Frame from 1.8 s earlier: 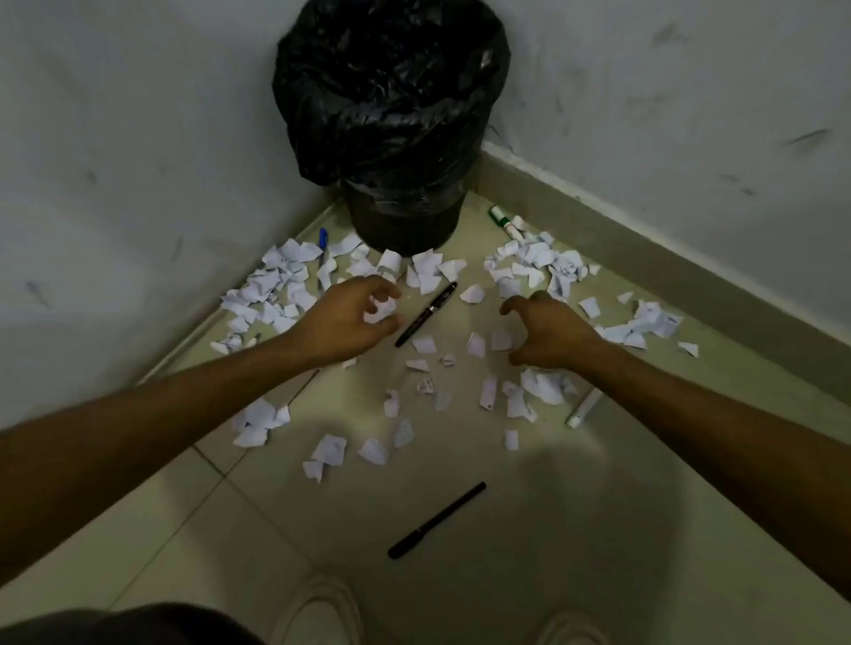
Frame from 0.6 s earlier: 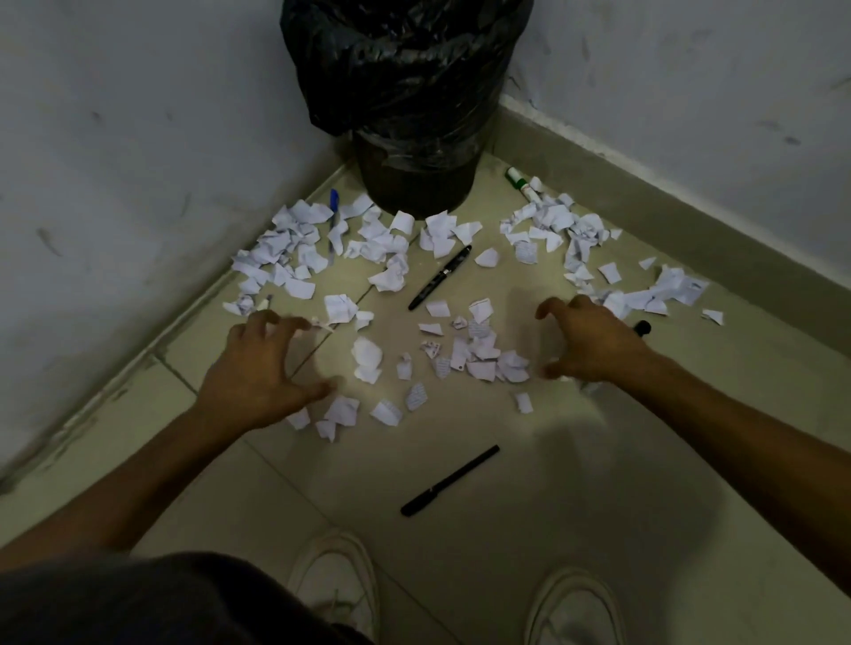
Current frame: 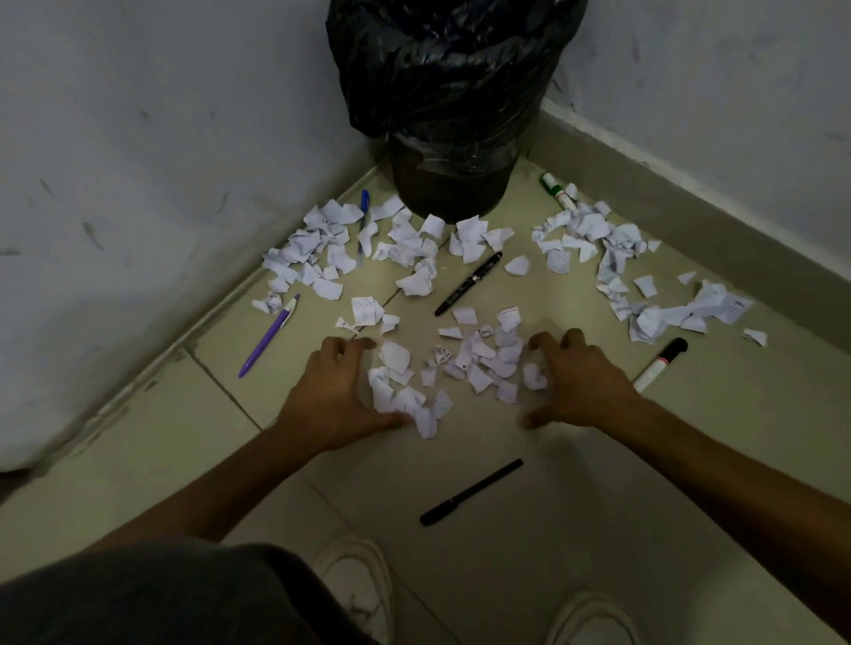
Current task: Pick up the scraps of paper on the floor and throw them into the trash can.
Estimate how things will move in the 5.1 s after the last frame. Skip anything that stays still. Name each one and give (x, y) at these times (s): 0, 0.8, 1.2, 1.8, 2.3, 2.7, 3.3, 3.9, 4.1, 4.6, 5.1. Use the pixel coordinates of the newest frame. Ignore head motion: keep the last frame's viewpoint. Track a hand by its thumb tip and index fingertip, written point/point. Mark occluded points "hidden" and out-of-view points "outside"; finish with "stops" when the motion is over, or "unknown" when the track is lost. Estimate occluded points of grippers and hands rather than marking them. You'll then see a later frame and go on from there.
handful of white paper scraps: (396, 388) (438, 368) (417, 302) outside hidden hidden hidden hidden hidden hidden hidden
handful of white paper scraps: (489, 356) (467, 334) (519, 225) outside hidden hidden hidden hidden hidden hidden hidden
handful of white paper scraps: (314, 255) (314, 255) (314, 255) (314, 255) (314, 255) (314, 255) (314, 255) (326, 259) (331, 261) (354, 323) (392, 382)
handful of white paper scraps: (415, 253) (415, 253) (415, 253) (415, 253) (415, 253) (415, 253) (415, 253) (415, 253) (412, 253) (405, 346) (440, 396)
left hand: (409, 422)/(373, 344) (440, 378)/(444, 363) (434, 301)/(434, 294) outside outside (424, 160)/(416, 109) (425, 382)/(424, 331) (354, 287)/(335, 247) (345, 285)/(339, 259) (357, 326)/(351, 290) (407, 421)/(398, 338)
right hand: (526, 426)/(532, 347) (477, 366)/(470, 353) (502, 287)/(509, 275) outside outside (472, 184)/(468, 159) (457, 357)/(456, 320) (450, 307)/(438, 275) (422, 275)/(401, 228) (410, 350)/(392, 325) (452, 446)/(430, 356)

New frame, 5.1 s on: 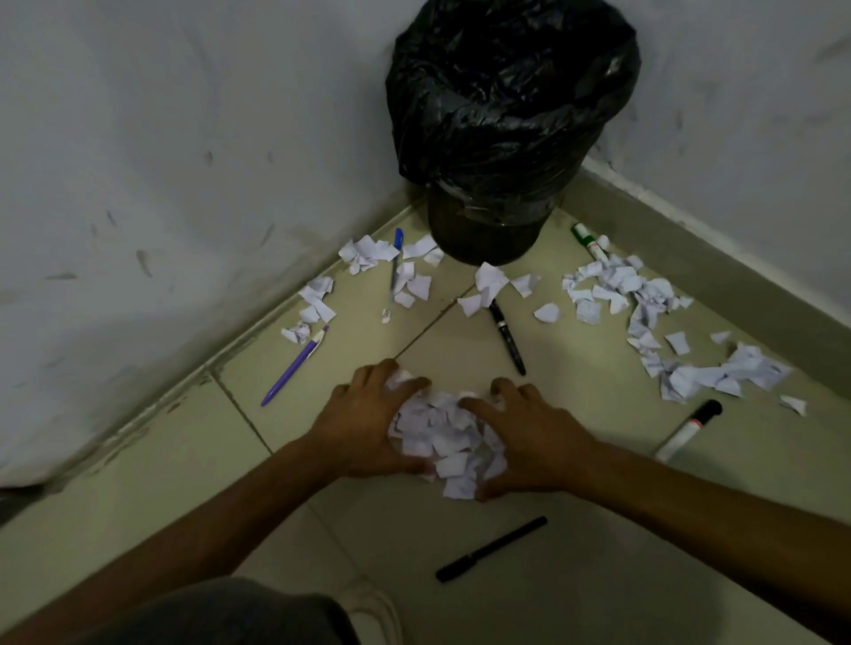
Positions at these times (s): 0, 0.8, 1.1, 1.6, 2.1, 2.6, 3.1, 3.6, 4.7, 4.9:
handful of white paper scraps: (419, 426) (425, 392) (424, 260) outside hidden hidden hidden hidden hidden hidden
handful of white paper scraps: (465, 443) (508, 383) (525, 290) (626, 6) (545, 12) hidden hidden hidden hidden hidden
handful of white paper scraps: hidden hidden hidden hidden hidden hidden (310, 310) (321, 297) (378, 335) (385, 331)
handful of white paper scraps: hidden hidden hidden hidden hidden hidden (461, 399) (446, 381) (439, 390) (439, 390)
left hand: (431, 468)/(425, 379) (437, 391)/(439, 372) (443, 259)/(442, 243) (507, 20)/(504, 6) (451, 26)/outside (448, 184)/(431, 134) (424, 440)/(423, 406) (325, 326)/(327, 316) (370, 286)/(373, 253) (368, 317)/(373, 292)
right hand: (476, 499)/(457, 400) (496, 384)/(496, 373) (517, 293)/(513, 277) (606, 10)/outside (552, 5)/outside (518, 137)/(510, 120) (461, 442)/(457, 424) (450, 394)/(433, 363) (412, 290)/(404, 248) (430, 319)/(419, 296)

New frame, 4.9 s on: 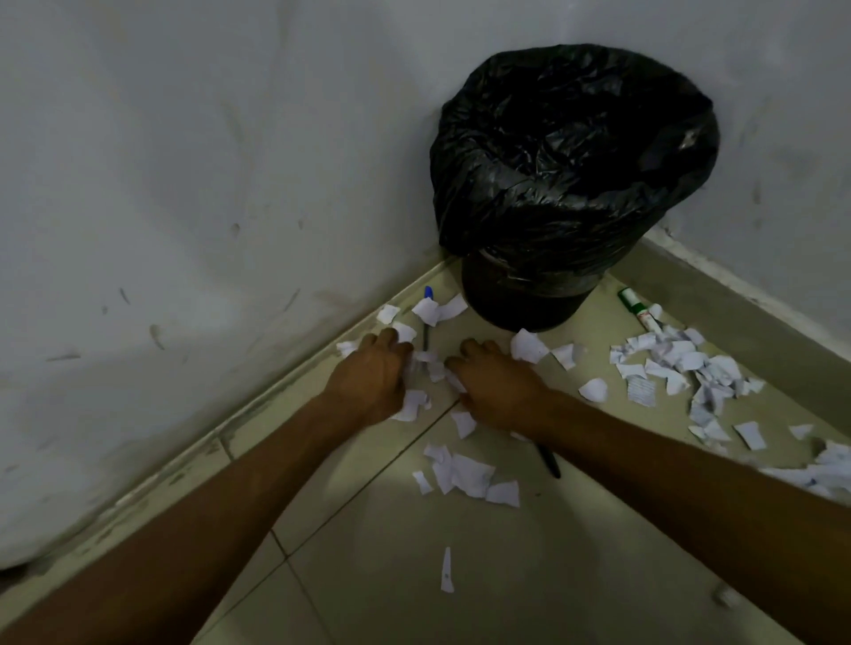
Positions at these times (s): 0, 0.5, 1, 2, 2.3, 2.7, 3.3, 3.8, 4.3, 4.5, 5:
handful of white paper scraps: (411, 402) (427, 477) (450, 504) (457, 492) (457, 373) (554, 91) hidden hidden hidden hidden hidden
handful of white paper scraps: (469, 476) (489, 504) (491, 518) (526, 486) (561, 384) (735, 64) hidden hidden hidden hidden hidden
left hand: (394, 386)/(400, 357) (435, 493)/(430, 426) (462, 585)/(458, 463) (451, 490)/(449, 493) (465, 362)/(462, 364) (553, 94)/(547, 97) (555, 74)/(553, 24) (424, 586)/(428, 548) (367, 434)/(367, 400) (366, 429)/(367, 416) (373, 382)/(370, 353)
right hand: (462, 392)/(450, 364) (487, 530)/(479, 451) (487, 561)/(477, 450) (513, 491)/(514, 482) (545, 374)/(547, 363) (691, 68)/(712, 59) (625, 85)/(615, 69) (506, 585)/(491, 524) (521, 522)/(505, 504) (509, 506)/(491, 484) (478, 468)/(470, 431)

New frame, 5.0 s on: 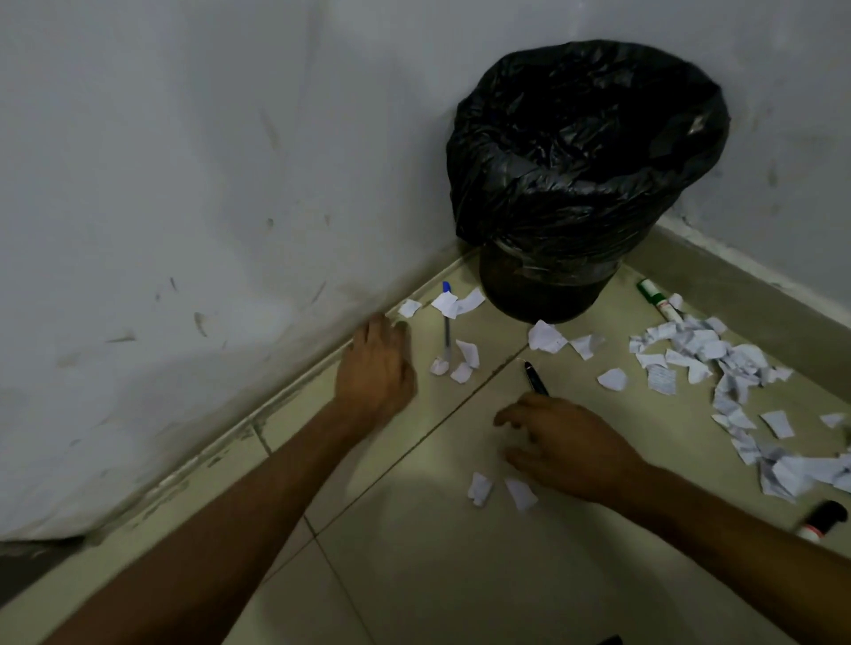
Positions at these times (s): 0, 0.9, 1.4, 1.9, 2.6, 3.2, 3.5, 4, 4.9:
handful of white paper scraps: hidden (463, 400) (472, 453) (499, 463) (512, 470) (506, 468) stops
handful of white paper scraps: (705, 356) (705, 356) (705, 356) (705, 356) (705, 356) (705, 356) (705, 356) (705, 356) (654, 437)
left hand: (394, 371)/(391, 343) (438, 430)/(439, 402) (428, 437)/(423, 408) (481, 522)/(489, 461) (531, 556)/(529, 498) (529, 536)/(519, 490) (523, 514)/(513, 476) (513, 500)/(509, 471) (515, 507)/(492, 414)
right hand: (496, 449)/(488, 415) (500, 426)/(481, 399) (525, 458)/(503, 438) (575, 374)/(551, 339) (608, 544)/(586, 497) (749, 471)/(750, 438) (808, 466)/(819, 444) (793, 473)/(794, 413) (700, 437)/(693, 401)

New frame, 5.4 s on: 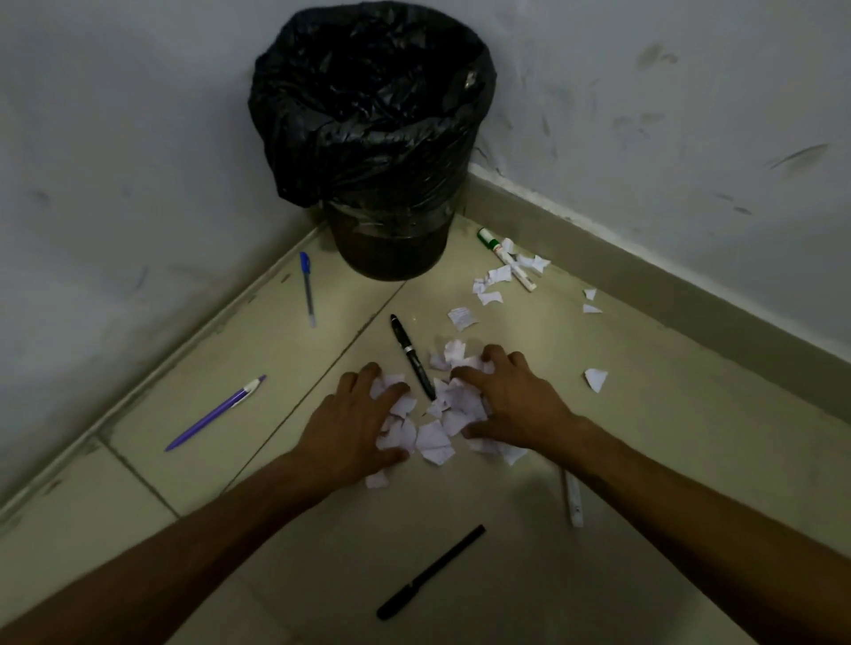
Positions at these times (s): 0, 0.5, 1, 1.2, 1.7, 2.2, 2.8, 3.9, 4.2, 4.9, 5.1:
handful of white paper scraps: (398, 423) (386, 399) (327, 138) (333, 19) (367, 78) hidden hidden hidden hidden hidden hidden
handful of white paper scraps: (460, 399) (489, 370) (493, 143) outside (395, 81) hidden hidden hidden hidden hidden hidden
handful of white paper scraps: hidden hidden hidden hidden hidden (398, 456) (424, 442) (437, 454) stops
left hand: (408, 458)/(404, 386) (376, 401)/(380, 398) (339, 141)/(338, 145) (336, 26)/(331, 32) (340, 49)/(335, 9) (379, 327)/(362, 280) (394, 443)/(406, 399) (408, 384)/(419, 365) (405, 380)/(420, 358) (399, 395)/(414, 368) (398, 403)/(414, 375)
right hand: (463, 434)/(455, 373) (487, 367)/(490, 366) (474, 156)/(476, 140) (424, 1)/outside (383, 66)/(373, 41) (485, 290)/(486, 270) (462, 361)/(460, 322) (476, 319)/(471, 300) (510, 260)/(510, 241) (583, 329)/(581, 315) (570, 368)/(563, 348)

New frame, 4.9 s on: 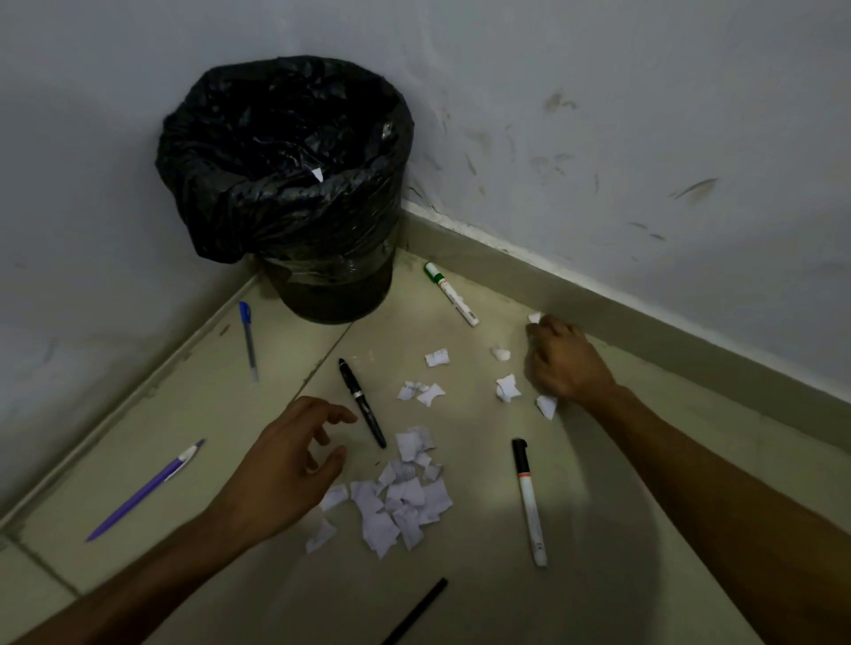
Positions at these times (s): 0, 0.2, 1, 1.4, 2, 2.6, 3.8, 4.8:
handful of white paper scraps: (395, 505) (395, 505) (395, 505) (395, 505) (395, 497) (348, 501) hidden hidden
handful of white paper scraps: hidden (506, 391) (473, 386) (424, 395) (418, 458) (411, 450) hidden hidden
left hand: (344, 450)/(356, 419) (343, 458)/(356, 428) (335, 504)/(324, 439) (350, 534)/(343, 468) (409, 534)/(385, 459) (355, 484)/(350, 492) (254, 77)/(244, 50) (370, 550)/(364, 496)
right hand: (530, 357)/(528, 341) (519, 398)/(512, 378) (493, 368)/(483, 355) (432, 396)/(418, 362) (419, 537)/(401, 451) (412, 469)/(421, 468) (319, 102)/(303, 83) (420, 497)/(402, 451)

